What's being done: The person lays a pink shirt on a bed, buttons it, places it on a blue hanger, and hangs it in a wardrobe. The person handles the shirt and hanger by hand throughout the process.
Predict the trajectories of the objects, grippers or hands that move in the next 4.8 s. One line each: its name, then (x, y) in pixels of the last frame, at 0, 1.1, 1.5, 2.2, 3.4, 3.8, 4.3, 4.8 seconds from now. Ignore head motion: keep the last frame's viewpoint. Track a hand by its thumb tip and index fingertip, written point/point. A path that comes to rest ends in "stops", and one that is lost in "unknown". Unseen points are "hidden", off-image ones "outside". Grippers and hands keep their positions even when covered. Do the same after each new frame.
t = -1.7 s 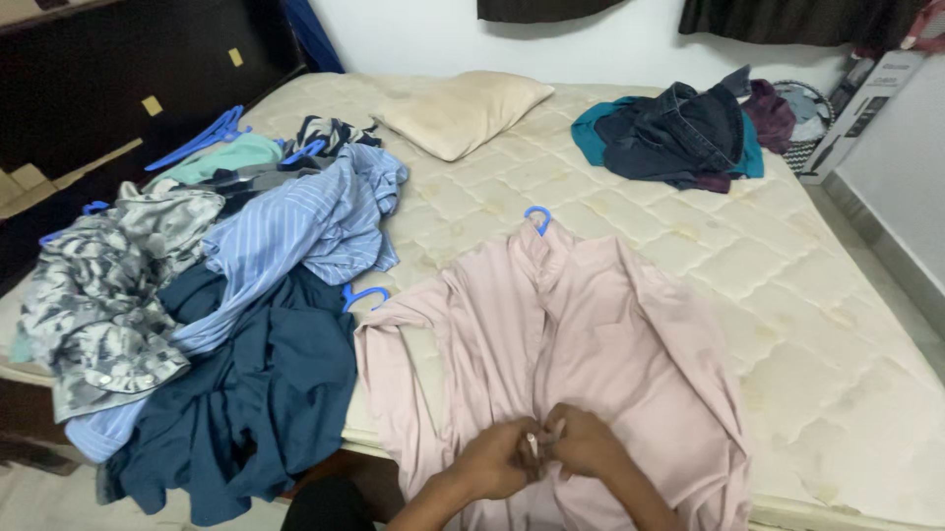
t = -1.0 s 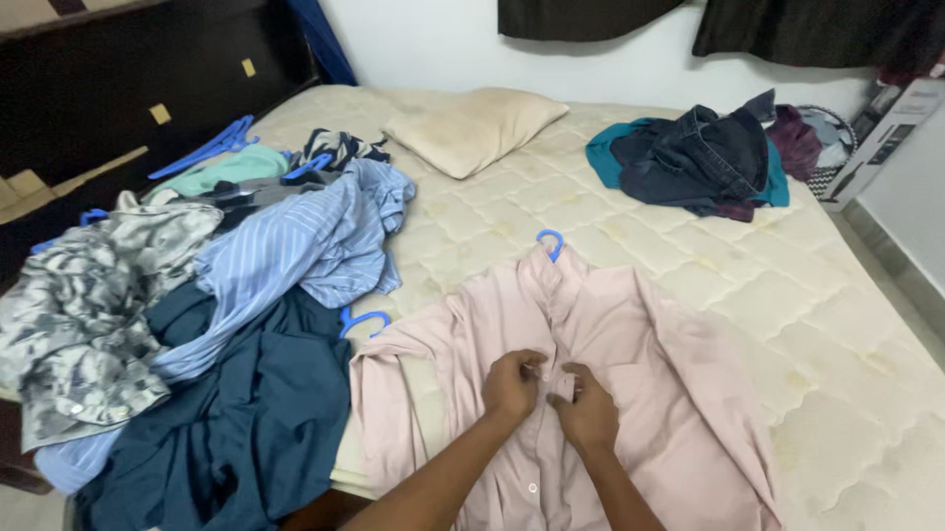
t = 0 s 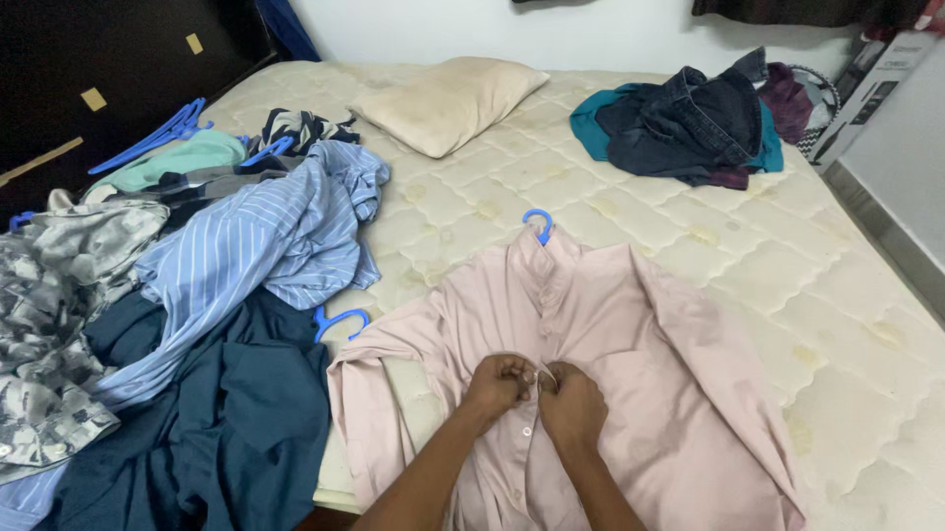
pink button-up shirt: (561, 386) (561, 402) (564, 407) (562, 403) (565, 406) (573, 397) (571, 413) (570, 430)
left hand: (533, 377)/(534, 378) (526, 378)/(530, 380) (527, 388)/(533, 388) (527, 383)/(517, 365) (529, 383)/(507, 361) (533, 384)/(512, 356) (543, 436)/(525, 401) (504, 439)/(520, 425)
right hand: (547, 374)/(549, 371) (541, 379)/(540, 373) (543, 379)/(545, 372) (541, 378)/(540, 378) (538, 402)/(538, 389) (551, 373)/(554, 381) (542, 415)/(557, 391) (557, 445)/(570, 428)

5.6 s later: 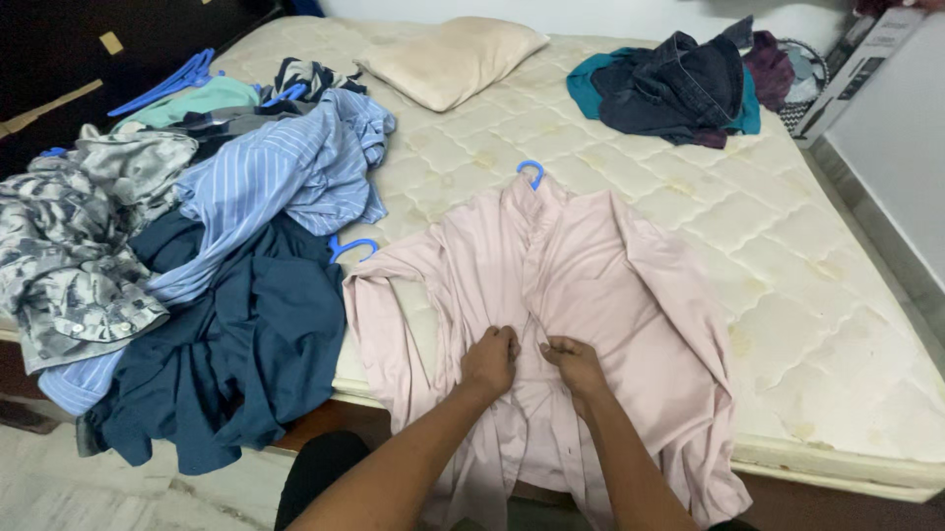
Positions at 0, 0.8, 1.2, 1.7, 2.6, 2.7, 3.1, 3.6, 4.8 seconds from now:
left hand: (510, 351)/(511, 344) (518, 337)/(517, 347) (516, 343)/(514, 347) (513, 347)/(516, 345) (514, 345)/(516, 341) (517, 344)/(516, 341) (510, 335)/(513, 341) (509, 348)/(505, 339) (515, 341)/(494, 328)
right hand: (541, 348)/(539, 348) (523, 329)/(527, 331) (522, 333)/(528, 329) (523, 333)/(527, 329) (530, 333)/(530, 333) (532, 336)/(529, 337) (516, 346)/(523, 342) (514, 349)/(519, 346) (530, 342)/(533, 349)

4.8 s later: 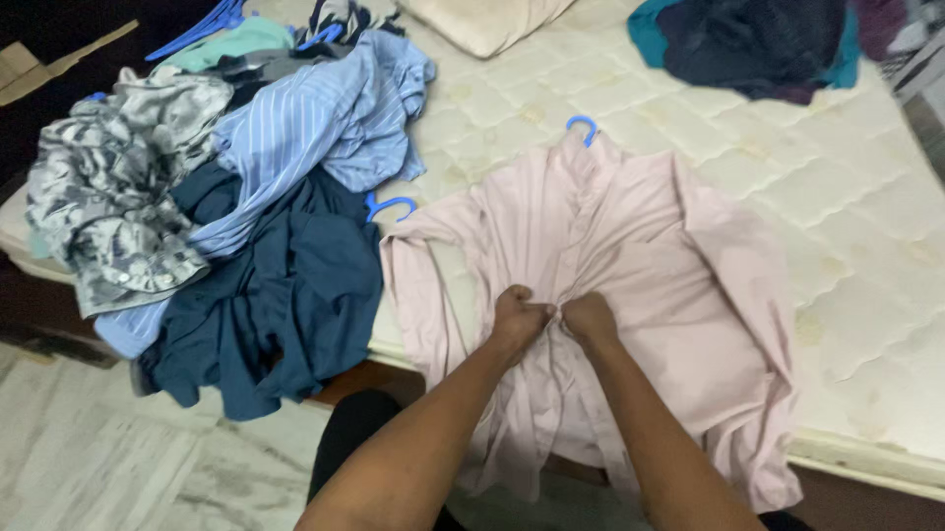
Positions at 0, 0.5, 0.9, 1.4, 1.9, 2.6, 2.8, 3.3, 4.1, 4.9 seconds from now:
left hand: (553, 308)/(531, 292) (546, 342)/(536, 343) (542, 362)/(544, 357) (547, 345)/(542, 349) (561, 354)/(567, 355) (570, 341)/(573, 347) (570, 342)/(571, 346) (567, 342)/(569, 345) (560, 339)/(539, 312) (576, 331)/(554, 302)
right hand: (568, 309)/(571, 317) (574, 361)/(586, 351) (573, 352)/(597, 358) (587, 343)/(601, 355) (585, 338)/(590, 332) (579, 339)/(574, 346) (579, 339)/(574, 348) (592, 342)/(585, 355) (577, 342)/(579, 339) (600, 328)/(593, 327)

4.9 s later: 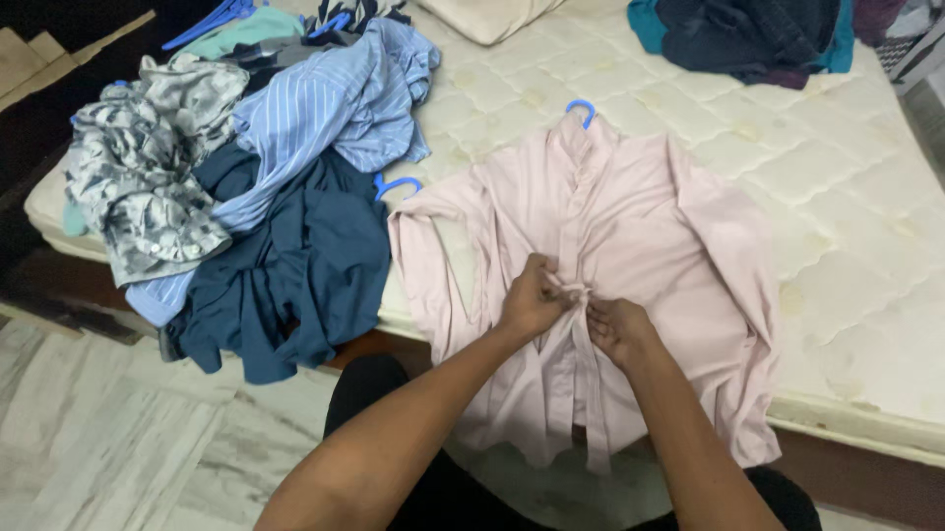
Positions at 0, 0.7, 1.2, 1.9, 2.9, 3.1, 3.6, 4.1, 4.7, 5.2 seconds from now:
pink button-up shirt: (588, 280) (591, 214) (603, 187) (603, 210) (595, 231) (603, 232) (596, 231) (599, 225) (606, 230) (599, 237)
blue plastic hanger: (583, 114) (588, 88) (602, 79) (618, 68) stops
left hand: (573, 298)/(552, 271) (504, 138)/(486, 120) (511, 51)/(478, 35) (502, 216)/(478, 208) (488, 268)/(462, 274) (464, 272)/(447, 270) (461, 291)/(448, 266) (525, 255)/(505, 245) (541, 321)/(522, 314) (566, 281)/(563, 266)
right hand: (598, 298)/(591, 298) (678, 161)/(701, 138) (770, 56)/(772, 58) (662, 179)/(672, 159) (660, 241)/(691, 217) (697, 265)/(741, 244) (728, 315)/(771, 290) (706, 282)/(728, 268) (607, 262)/(608, 260) (600, 278)/(613, 266)

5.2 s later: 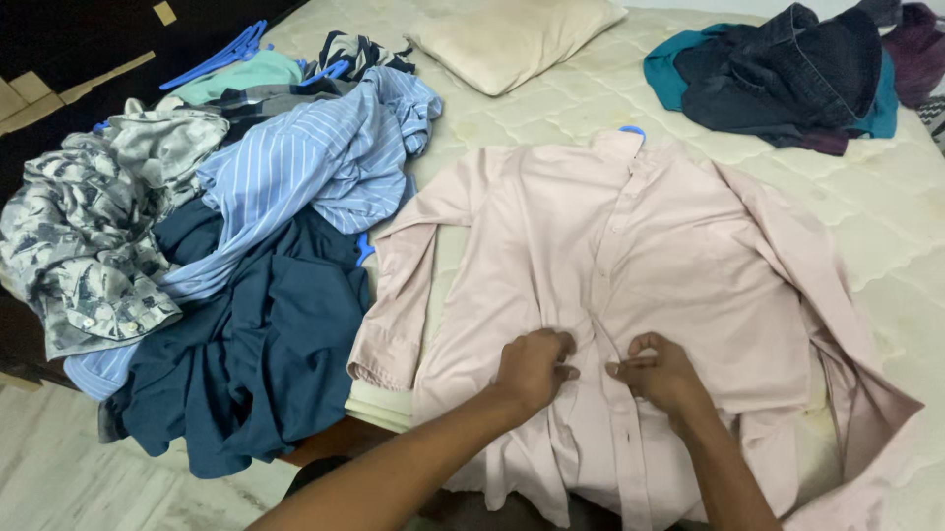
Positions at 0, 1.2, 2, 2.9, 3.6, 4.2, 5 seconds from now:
left hand: (572, 374)/(568, 355) (570, 365)/(573, 368) (578, 364)/(576, 368) (575, 362)/(569, 344) (588, 388)/(569, 387) (593, 417)/(581, 414) (590, 398)/(573, 377)
right hand: (612, 369)/(628, 355) (586, 360)/(611, 354) (588, 365)/(613, 346) (583, 368)/(602, 349) (597, 420)/(618, 422) (610, 403)/(626, 415) (601, 407)/(618, 420)

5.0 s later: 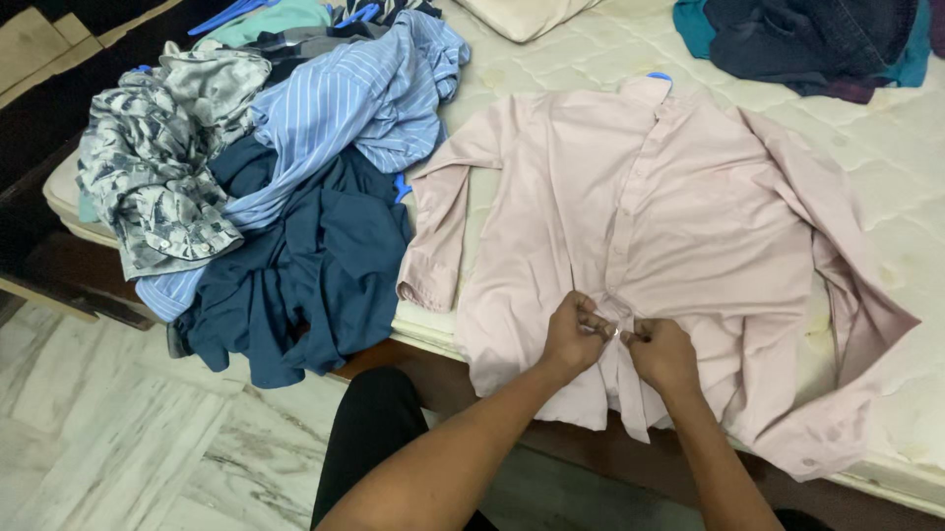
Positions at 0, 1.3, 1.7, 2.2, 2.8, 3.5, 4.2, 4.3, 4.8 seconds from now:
pink button-up shirt: (635, 257) (636, 256) (636, 253) (633, 248) (640, 250) (635, 259) (649, 271) (651, 261) (654, 199)
left hand: (613, 327)/(597, 308) (616, 341)/(598, 310) (601, 317)/(574, 299) (611, 334)/(576, 305) (614, 316)/(603, 283) (546, 261)/(499, 240) (469, 325)/(468, 321) (464, 345)/(463, 331) (545, 168)/(538, 130)
right hand: (623, 335)/(638, 348) (621, 343)/(618, 342) (622, 341)/(623, 338) (623, 337)/(622, 337) (640, 311)/(638, 325) (733, 282)/(794, 296) (788, 385)/(811, 395) (807, 391)/(833, 396) (772, 189)/(788, 183)

